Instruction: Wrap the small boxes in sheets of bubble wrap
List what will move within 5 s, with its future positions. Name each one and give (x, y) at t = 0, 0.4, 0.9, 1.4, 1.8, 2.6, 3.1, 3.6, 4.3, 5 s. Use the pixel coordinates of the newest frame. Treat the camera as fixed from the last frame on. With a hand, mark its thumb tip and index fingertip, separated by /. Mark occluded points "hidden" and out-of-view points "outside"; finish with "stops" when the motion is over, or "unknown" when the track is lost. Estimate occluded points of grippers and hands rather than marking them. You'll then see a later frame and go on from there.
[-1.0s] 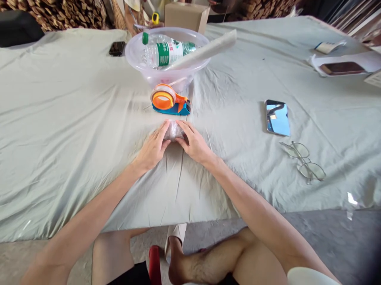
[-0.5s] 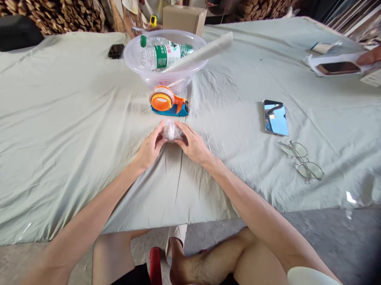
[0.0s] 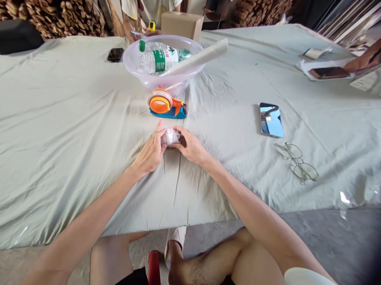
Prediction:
left hand: (164, 144)/(167, 130) (170, 147)/(169, 129) (165, 146)/(171, 134) (166, 143)/(167, 133) (168, 146)/(166, 134) (168, 146)/(167, 135) (167, 145)/(168, 135) (166, 145)/(168, 134) (170, 148)/(167, 135) (167, 148)/(170, 141)
right hand: (170, 145)/(168, 131) (170, 147)/(168, 133) (175, 147)/(166, 135) (175, 142)/(167, 138) (235, 165)/(223, 168) (226, 201)/(225, 208) (235, 205)/(239, 215) (251, 225)/(243, 210) (163, 134)/(164, 118) (165, 133)/(165, 122)

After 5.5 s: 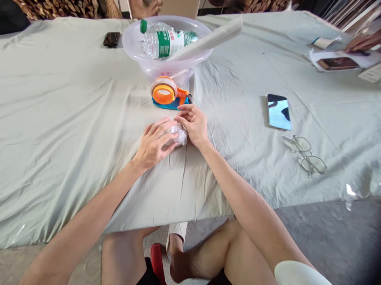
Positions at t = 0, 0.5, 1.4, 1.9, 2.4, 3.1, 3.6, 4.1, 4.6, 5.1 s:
bubble wrap sheet: (177, 134) (178, 135) (176, 135) (175, 131) (175, 131) (166, 127) (169, 126) (166, 126) (166, 128) (167, 131)
strip of clear tape: hidden hidden hidden hidden hidden hidden hidden (174, 124) (188, 117) (249, 257)
left hand: (174, 140)/(176, 137) (174, 141)/(176, 139) (174, 142)/(175, 131) (173, 140)/(172, 122) (167, 139)/(176, 117) (166, 136)/(162, 110) (167, 130)/(169, 120) (162, 123)/(164, 118) (166, 127)/(167, 120) (165, 128)/(166, 121)
right hand: (172, 116)/(177, 110) (172, 121)/(175, 113) (185, 112)/(178, 116) (190, 118)/(175, 116) (176, 127)/(170, 120) (175, 125)/(170, 126) (179, 121)/(171, 122) (181, 121)/(173, 125) (192, 107)/(191, 111) (243, 242)/(231, 227)

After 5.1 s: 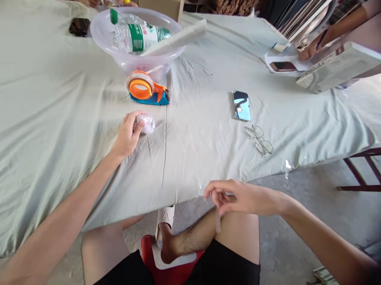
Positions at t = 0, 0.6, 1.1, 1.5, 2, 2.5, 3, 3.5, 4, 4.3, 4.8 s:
bubble wrap sheet: (146, 124) (146, 123) (148, 125) (153, 135) (150, 129) (149, 130) (145, 126) (147, 126) (150, 128) (150, 130) (154, 136)
small white and red box: hidden hidden hidden hidden hidden hidden (145, 108) (144, 107) (153, 106) (150, 107) (156, 114)
strip of clear tape: (218, 221) (211, 188) (204, 186) hidden hidden hidden hidden hidden hidden hidden hidden
left hand: (144, 121)/(145, 114) (144, 121)/(145, 114) (145, 121)/(146, 114) (145, 125)/(150, 119) (148, 128)/(145, 112) (147, 126)/(147, 108) (128, 122)/(130, 105) (136, 124)/(141, 106) (136, 129)/(146, 115) (150, 131)/(153, 121) (152, 139)/(157, 126)
right hand: (214, 211)/(206, 202) (209, 181)/(209, 168) (195, 169)/(200, 159) (153, 126)/(148, 125) (153, 128)/(151, 122) (151, 129)/(148, 122) (153, 126)/(146, 120) (154, 126)/(145, 118) (159, 122)/(152, 104) (160, 122)/(154, 104) (158, 125)/(156, 99)

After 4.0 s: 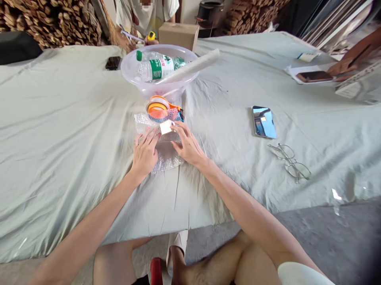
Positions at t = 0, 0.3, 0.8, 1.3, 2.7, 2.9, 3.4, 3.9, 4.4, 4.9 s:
bubble wrap sheet: (163, 146) (164, 148) (167, 154) (165, 152) (163, 156) stops
small white and red box: (167, 127) (164, 127) (169, 134) (195, 126) (196, 127) (196, 127) (196, 127) (196, 126) (194, 127) (182, 127)
left hand: (151, 147)/(161, 134) (163, 149)/(166, 139) (165, 157)/(170, 144) (154, 139)/(162, 145) (159, 148)/(155, 132) (160, 149)/(156, 131) (160, 150)/(156, 131) (160, 150)/(156, 132) (153, 149)/(156, 133) (154, 151)/(156, 133)
right hand: (172, 141)/(167, 125) (173, 141)/(168, 125) (171, 144)/(170, 120) (198, 132)/(194, 116) (178, 131)/(178, 131) (180, 129)/(178, 128) (188, 126)/(187, 120) (187, 128)/(193, 119) (186, 129)/(193, 118) (179, 134)/(185, 114)

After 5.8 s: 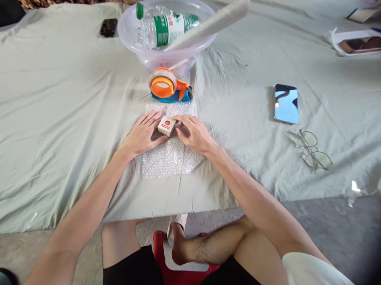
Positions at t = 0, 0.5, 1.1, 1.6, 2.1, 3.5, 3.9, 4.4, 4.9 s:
bubble wrap sheet: (171, 144) (171, 144) (172, 147) (172, 149) (174, 147) (177, 149) (170, 148) (171, 150) (178, 152)
left hand: (168, 138)/(166, 118) (157, 124)/(161, 116) (151, 129)/(150, 111) (151, 121)/(140, 133) (152, 122)/(142, 135) (169, 127)/(165, 132) (163, 125)/(167, 126) (168, 127)/(163, 111) (171, 130)/(164, 109)
right hand: (175, 132)/(168, 120) (176, 134)/(170, 118) (195, 120)/(194, 112) (188, 124)/(193, 119) (183, 116)/(191, 115) (173, 134)/(165, 133) (180, 127)/(172, 132) (174, 126)/(181, 115) (174, 127)/(174, 111)

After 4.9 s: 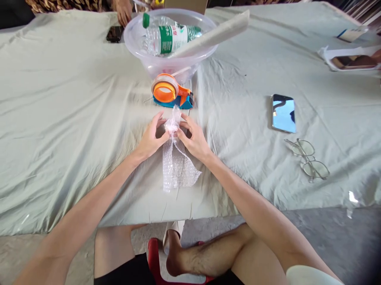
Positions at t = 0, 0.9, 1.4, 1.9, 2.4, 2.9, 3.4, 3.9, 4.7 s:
bubble wrap sheet: (177, 154) (175, 158) (167, 152) (166, 145) (167, 133) (168, 136) (169, 137) (172, 142) (171, 149)
left hand: (170, 132)/(164, 111) (163, 136)/(171, 133) (167, 145)/(170, 132) (163, 147)/(168, 140) (166, 146)/(161, 146) (171, 143)/(160, 134) (166, 141)/(171, 139) (172, 154)/(173, 132) (171, 161)/(172, 142)
right hand: (173, 129)/(174, 113) (185, 140)/(168, 129) (174, 149)/(168, 128) (172, 140)/(173, 142) (171, 143)/(176, 142) (171, 143)/(181, 147) (182, 146)/(168, 142) (176, 147)/(166, 130) (176, 158)/(168, 148)

